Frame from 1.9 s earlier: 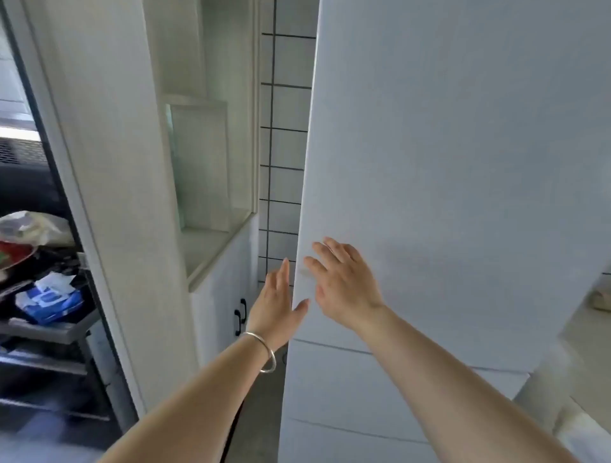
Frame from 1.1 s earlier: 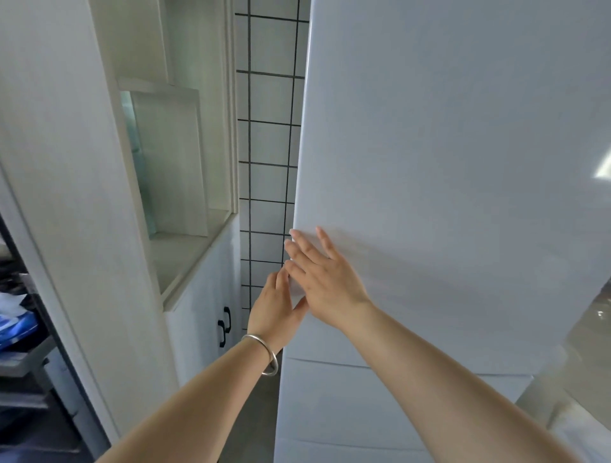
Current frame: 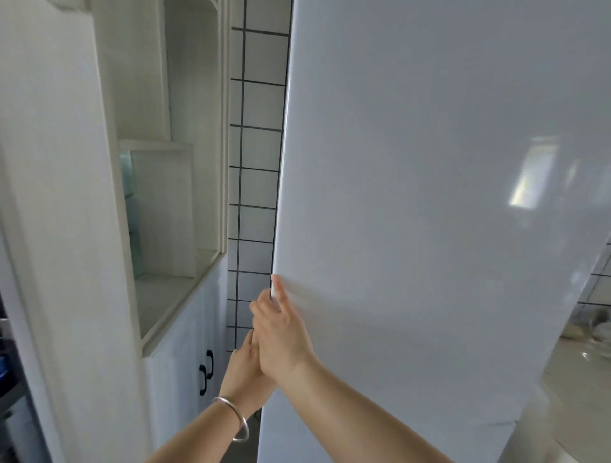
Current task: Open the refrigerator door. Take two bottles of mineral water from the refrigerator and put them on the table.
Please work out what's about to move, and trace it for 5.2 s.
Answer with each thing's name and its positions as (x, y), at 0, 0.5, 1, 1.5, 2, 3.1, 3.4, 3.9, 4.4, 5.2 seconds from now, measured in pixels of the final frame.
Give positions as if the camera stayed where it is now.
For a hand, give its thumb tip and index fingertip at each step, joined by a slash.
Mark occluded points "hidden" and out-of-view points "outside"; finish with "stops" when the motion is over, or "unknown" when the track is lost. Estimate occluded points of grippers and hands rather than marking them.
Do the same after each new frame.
white refrigerator door: (430, 210) (486, 234) outside outside outside outside outside stops
left hand: (276, 348)/(278, 331) outside/(311, 448) outside unknown
right hand: (255, 331)/(262, 304) outside/(298, 433) unknown

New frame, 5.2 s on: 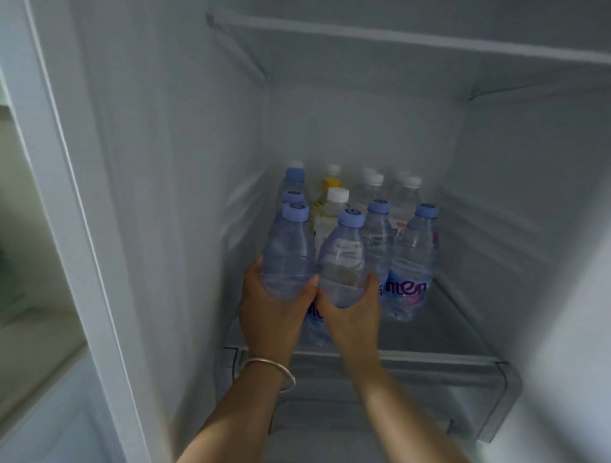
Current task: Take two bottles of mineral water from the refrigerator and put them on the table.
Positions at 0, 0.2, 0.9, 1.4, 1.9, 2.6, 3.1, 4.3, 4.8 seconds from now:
blue-capped Ganten water bottle: (287, 270) (299, 268) hidden hidden hidden hidden hidden outside outside
blue-capped Ganten water bottle: (342, 275) (365, 273) hidden hidden hidden hidden hidden outside outside
left hand: (322, 276)/(280, 261) (333, 278)/(294, 255) unknown
right hand: (311, 282)/(345, 262) (326, 284)/(364, 263) unknown

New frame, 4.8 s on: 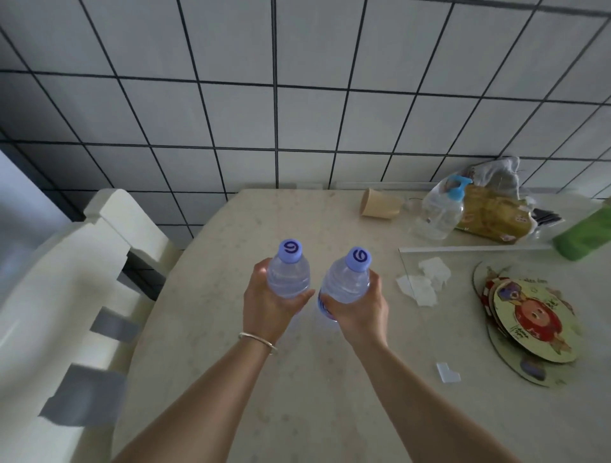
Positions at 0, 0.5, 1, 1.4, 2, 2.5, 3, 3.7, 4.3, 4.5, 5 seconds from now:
left hand: (311, 293)/(286, 271) (308, 293)/(279, 269) (309, 303)/(273, 272) (274, 335)/(229, 294) outside unknown
right hand: (322, 296)/(352, 272) (317, 299)/(348, 275) (316, 309)/(342, 282) (339, 366)/(368, 315) outside unknown

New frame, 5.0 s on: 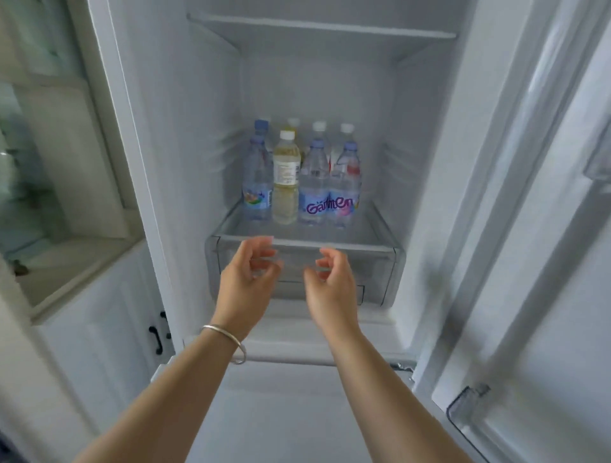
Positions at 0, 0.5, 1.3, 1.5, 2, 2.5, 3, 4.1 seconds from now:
blue-capped Ganten water bottle: (314, 186) (314, 186) (322, 181) (330, 182) (328, 184) (326, 189) (352, 360) hidden
blue-capped Ganten water bottle: (344, 186) (344, 186) (351, 184) (359, 188) (358, 187) (368, 192) (447, 430) hidden
left hand: (278, 261)/(275, 241) (315, 199)/(309, 183) (337, 196)/(312, 172) (339, 193)/(321, 174) (340, 194)/(324, 191) (344, 192)/(322, 177) (375, 403)/(356, 340) unknown
right hand: (306, 265)/(319, 246) (318, 199)/(343, 185) (334, 191)/(344, 195) (343, 193)/(350, 202) (342, 195)/(357, 189) (348, 193)/(370, 188) (406, 399)/(467, 403) unknown

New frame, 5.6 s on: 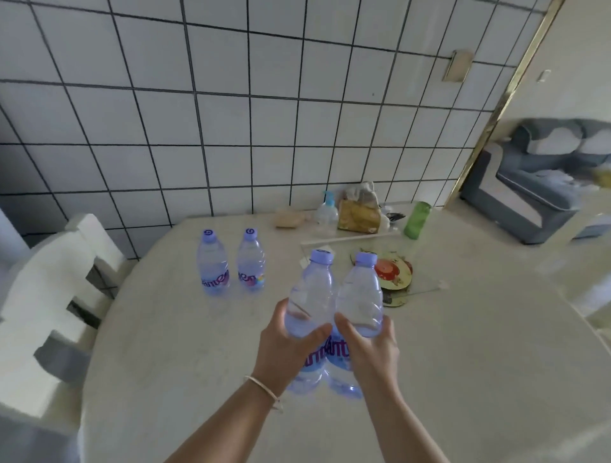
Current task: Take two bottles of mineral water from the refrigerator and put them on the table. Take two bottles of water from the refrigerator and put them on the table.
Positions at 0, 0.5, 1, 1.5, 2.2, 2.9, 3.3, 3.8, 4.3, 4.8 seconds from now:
blue-capped Ganten water bottle: (310, 318) (286, 276) (280, 276) (279, 273) (280, 276) (280, 276) (280, 276) (280, 276) (280, 276) hidden
blue-capped Ganten water bottle: (357, 322) (317, 273) (308, 268) (308, 270) (308, 273) (308, 273) (308, 273) (308, 273) (308, 273) hidden
left hand: (332, 329)/(310, 308) (302, 283)/(282, 272) (295, 282)/(272, 271) (295, 281)/(272, 267) (289, 286)/(263, 266) outside unknown
right hand: (339, 317)/(359, 312) (301, 277)/(319, 271) (298, 275)/(305, 275) (295, 277)/(306, 275) (307, 276)/(329, 259) outside/(288, 446) unknown

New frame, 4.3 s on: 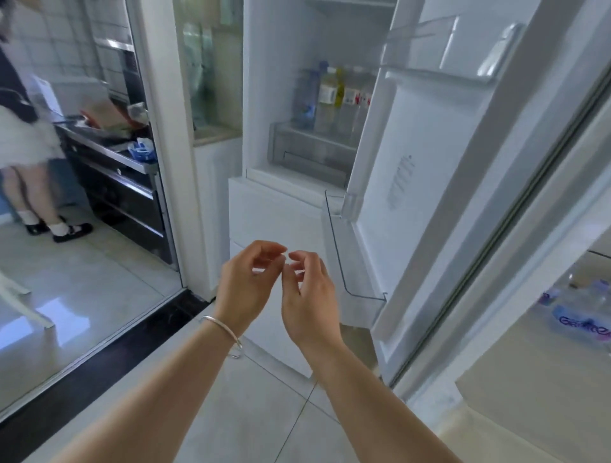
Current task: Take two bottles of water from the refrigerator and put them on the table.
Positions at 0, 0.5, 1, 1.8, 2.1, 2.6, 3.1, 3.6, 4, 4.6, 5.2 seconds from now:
blue-capped water bottle with colorful label: (305, 100) (305, 100) (305, 100) (305, 100) (309, 90) (313, 96) (309, 92) (280, 111) (270, 142) (220, 271) outside
white-capped water bottle with white label: (327, 99) (327, 99) (327, 99) (327, 99) (328, 97) (331, 100) (328, 89) (297, 115) (278, 151) (191, 371) outside
left hand: (282, 254)/(288, 250) (249, 164)/(251, 159) (263, 128)/(263, 119) (309, 104)/(309, 95) (316, 94)/(307, 85) (321, 94)/(313, 98) (316, 89)/(310, 89) (281, 110)/(285, 111) (270, 141)/(280, 141) (205, 285)/(243, 274) outside
right hand: (287, 262)/(286, 250) (265, 172)/(267, 169) (276, 135)/(286, 135) (315, 104)/(331, 101) (313, 99)/(336, 98) (317, 106)/(332, 102) (314, 93)/(329, 88) (288, 115)/(299, 113) (274, 145)/(286, 149) (211, 325)/(210, 384) outside

